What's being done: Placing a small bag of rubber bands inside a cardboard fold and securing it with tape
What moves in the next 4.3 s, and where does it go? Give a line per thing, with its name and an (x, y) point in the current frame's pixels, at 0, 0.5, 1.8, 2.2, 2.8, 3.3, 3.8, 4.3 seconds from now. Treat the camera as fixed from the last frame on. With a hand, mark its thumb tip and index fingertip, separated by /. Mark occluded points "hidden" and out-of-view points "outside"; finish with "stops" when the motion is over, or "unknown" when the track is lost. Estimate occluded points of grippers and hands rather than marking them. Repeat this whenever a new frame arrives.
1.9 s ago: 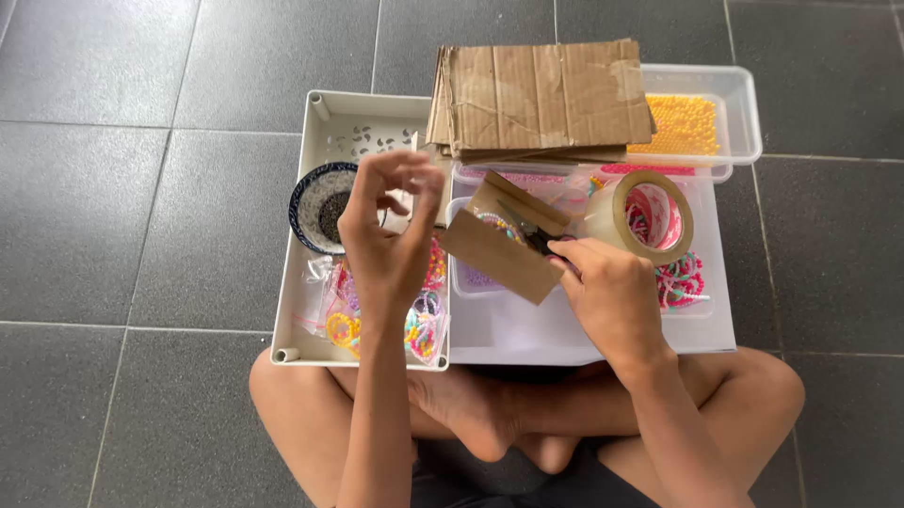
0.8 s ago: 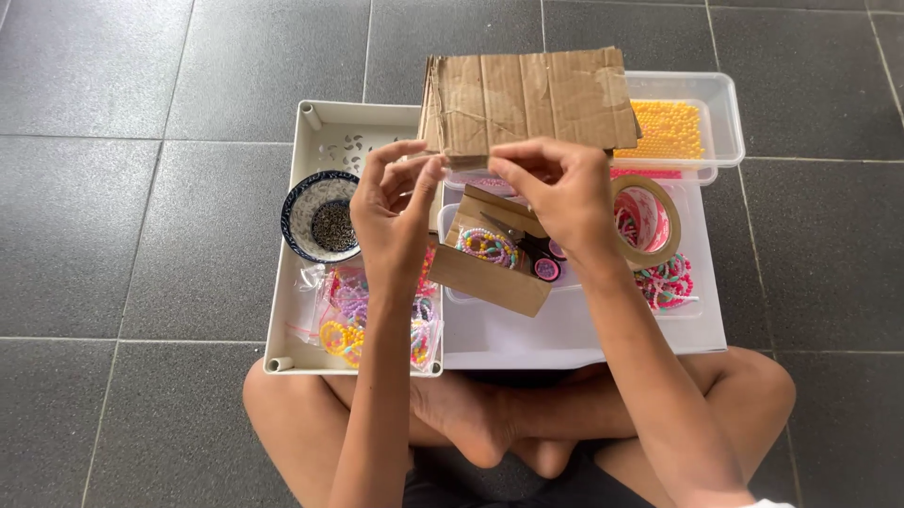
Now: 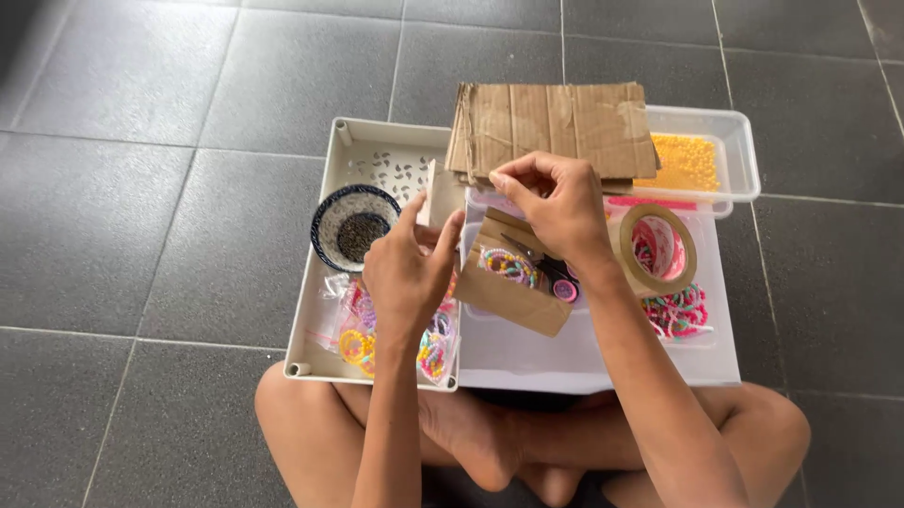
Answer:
folded cardboard piece: (514, 275) (514, 275) (514, 275) (514, 275) (501, 282) (495, 283) stops
small bag of colorful bands: (508, 267) (508, 267) (508, 267) (508, 267) (503, 276) (492, 278) stops
black and pink scissors: (549, 270) (549, 270) (549, 270) (549, 268) (563, 281) (583, 271) (625, 288) (625, 288)
left hand: (463, 216)/(424, 198) (433, 209)/(429, 215) (453, 214)/(455, 222) (554, 317)/(479, 275) (526, 346)/(459, 253) (504, 350)/(455, 242) (497, 354)/(458, 244) (486, 342)/(450, 239)
right hand: (500, 184)/(496, 178) (496, 187)/(491, 181) (483, 175)/(508, 182) (541, 273)/(541, 258) (551, 295)/(554, 272) (566, 278)/(579, 265) (575, 303)/(570, 292) (562, 327)/(569, 310)

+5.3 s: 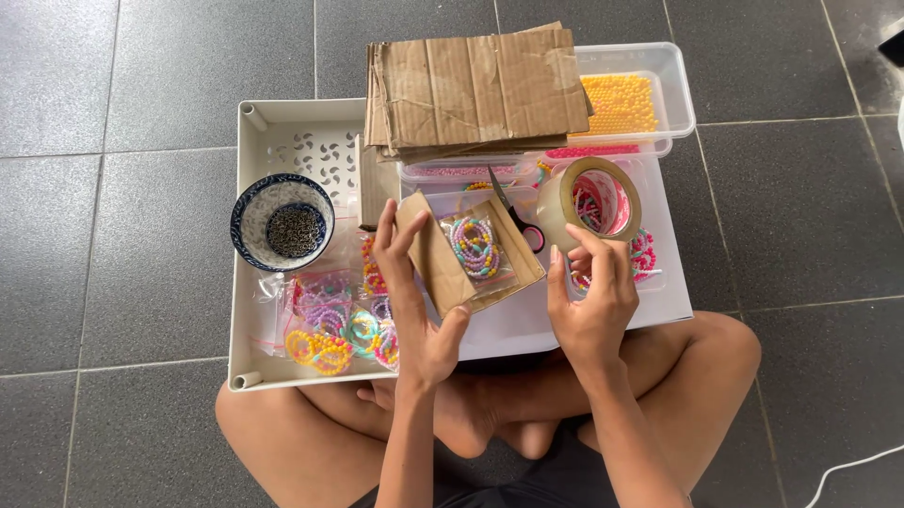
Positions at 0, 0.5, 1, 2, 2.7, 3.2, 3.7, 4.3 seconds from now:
folded cardboard piece: (469, 251) (489, 237) (487, 239) (469, 238) (468, 242) (467, 240) (462, 243) (446, 250)
small bag of colorful bands: (475, 246) (493, 233) (491, 234) (475, 234) (468, 238) (473, 233) (474, 236) (446, 241)
roll of clear packing tape: (589, 206) (601, 206) (617, 207) stops
left hand: (472, 307)/(423, 208) (497, 300)/(466, 201) (521, 277)/(466, 202) (497, 273)/(419, 211) (469, 261)/(418, 214) (486, 250)/(434, 210) (483, 257)/(435, 209) (422, 266)/(462, 275)
right hand: (556, 248)/(567, 224) (573, 241)/(591, 228) (588, 242)/(602, 225) (503, 265)/(518, 237) (495, 257)/(523, 242) (494, 257)/(513, 230) (491, 266)/(492, 234) (462, 282)/(449, 254)

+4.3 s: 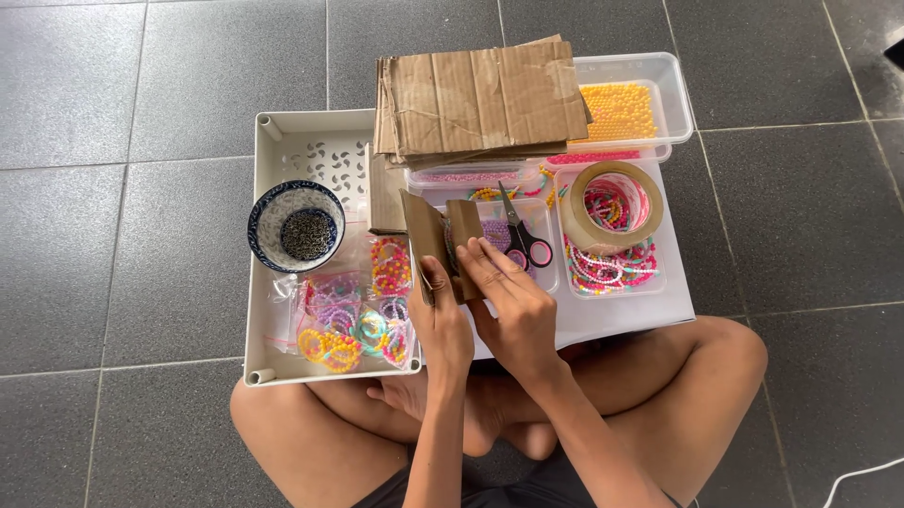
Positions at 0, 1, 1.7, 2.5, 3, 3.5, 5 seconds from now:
folded cardboard piece: (448, 246) (445, 243) (452, 244) (469, 242) stops
small bag of colorful bands: (448, 237) hidden (462, 240) (470, 240) stops
left hand: (425, 261)/(464, 270) (439, 255)/(412, 208) (450, 274)/(407, 207) (465, 250)/(417, 204) (460, 264)/(430, 207) (464, 262)/(418, 213) (463, 255)/(422, 214)
right hand: (464, 277)/(451, 249) (469, 307)/(446, 258) (491, 282)/(480, 238) (491, 255)/(515, 226) (483, 265)/(516, 226) (483, 262)/(515, 225) (493, 265)/(514, 238)

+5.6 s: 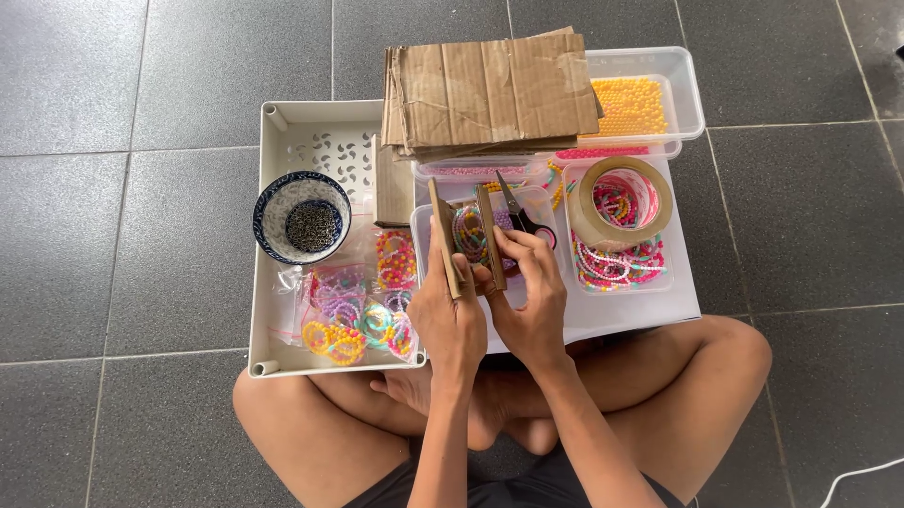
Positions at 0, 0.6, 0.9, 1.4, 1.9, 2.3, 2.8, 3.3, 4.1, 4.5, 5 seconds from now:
left hand: (462, 255)/(437, 208) (454, 263)/(434, 209) (477, 261)/(424, 203) (454, 230)/(435, 204) (456, 236)/(419, 195) (471, 238)/(434, 192) (430, 246)/(421, 190) (420, 241)/(418, 198) (427, 239)/(416, 197) (435, 248)/(411, 214) (434, 245)/(439, 222)
right hand: (475, 264)/(492, 228) (467, 269)/(473, 233) (474, 267)/(480, 232) (487, 262)/(493, 227) (490, 268)/(494, 228) (486, 274)/(490, 232) (458, 287)/(461, 236) (457, 283)/(459, 246) (467, 277)/(457, 248) (468, 270)/(463, 251) (467, 280)/(473, 261)

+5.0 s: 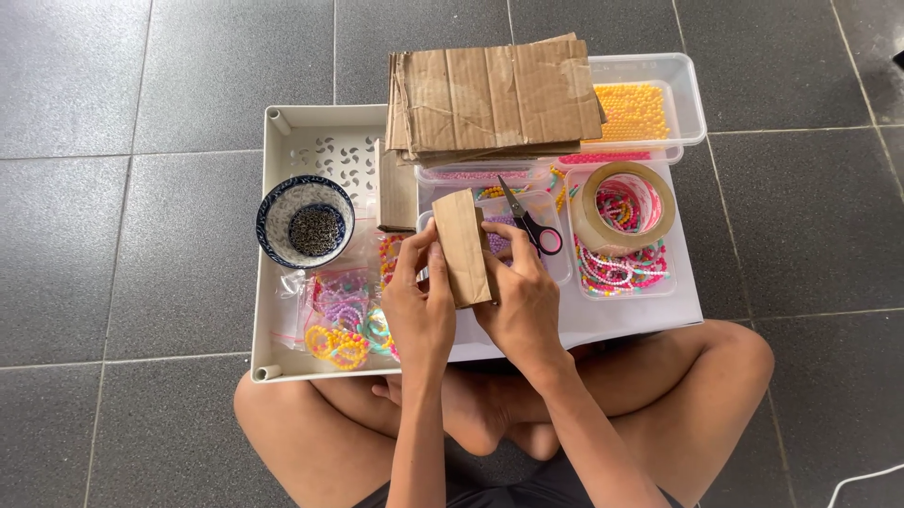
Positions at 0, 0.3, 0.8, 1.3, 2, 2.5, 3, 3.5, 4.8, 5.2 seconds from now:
folded cardboard piece: (462, 247) (474, 247) (480, 245) (479, 247) (486, 240) (496, 226) (489, 234) (493, 237) (485, 238) (510, 240)
left hand: (434, 249)/(439, 225) (454, 244)/(444, 219) (469, 241)/(447, 222) (467, 245)/(448, 223) (464, 243)/(455, 215) (483, 235)/(448, 194) (489, 244)/(473, 209) (501, 258)/(480, 226) (529, 261)/(488, 214) (530, 269)/(507, 233)
right hand: (467, 283)/(473, 264) (470, 271)/(481, 267) (487, 271)/(496, 258) (486, 301)/(490, 297) (472, 259)/(521, 306) (490, 256)/(524, 289) (486, 259)/(508, 259) (503, 252)/(518, 241) (484, 257)/(510, 225) (501, 260)/(512, 225)

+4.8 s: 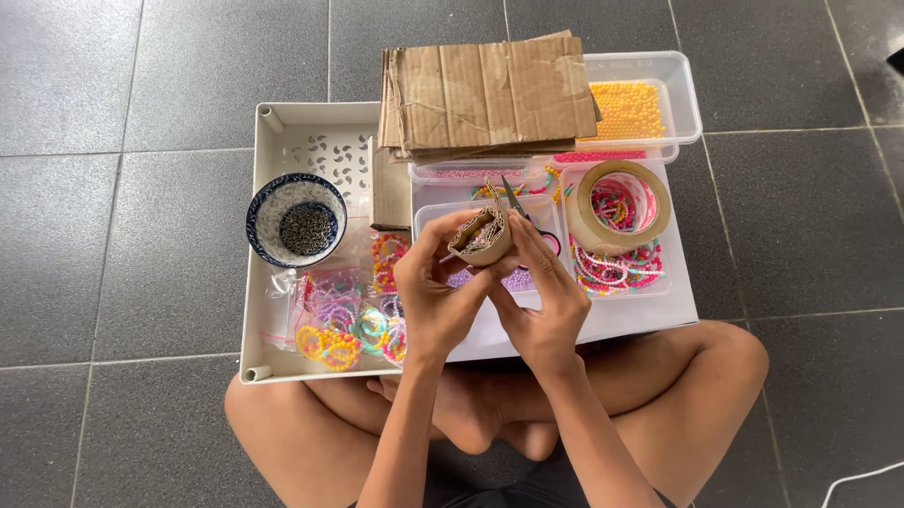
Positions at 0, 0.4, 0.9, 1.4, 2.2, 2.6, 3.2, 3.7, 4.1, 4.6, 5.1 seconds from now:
folded cardboard piece: (482, 238) (507, 241) (503, 246) (494, 263) (477, 237) (476, 248) (477, 242) (484, 235) (475, 242) (484, 243) (490, 246)
left hand: (526, 262)/(485, 214) (527, 270)/(504, 233) (514, 274)/(503, 243) (516, 296)/(511, 232) (460, 211)/(470, 196) (431, 208)/(452, 192) (418, 195)/(433, 194) (435, 189)/(458, 174) (431, 200)/(449, 192) (447, 205)/(464, 185) (494, 225)/(482, 197)
right hand: (480, 258)/(507, 225) (498, 260)/(510, 225) (489, 266)/(498, 242) (481, 278)/(507, 258) (481, 269)/(498, 260) (479, 271)/(488, 240) (480, 246)/(503, 267) (491, 236)/(497, 259) (482, 244)/(493, 273) (495, 242)/(497, 263) (489, 249)/(489, 275)

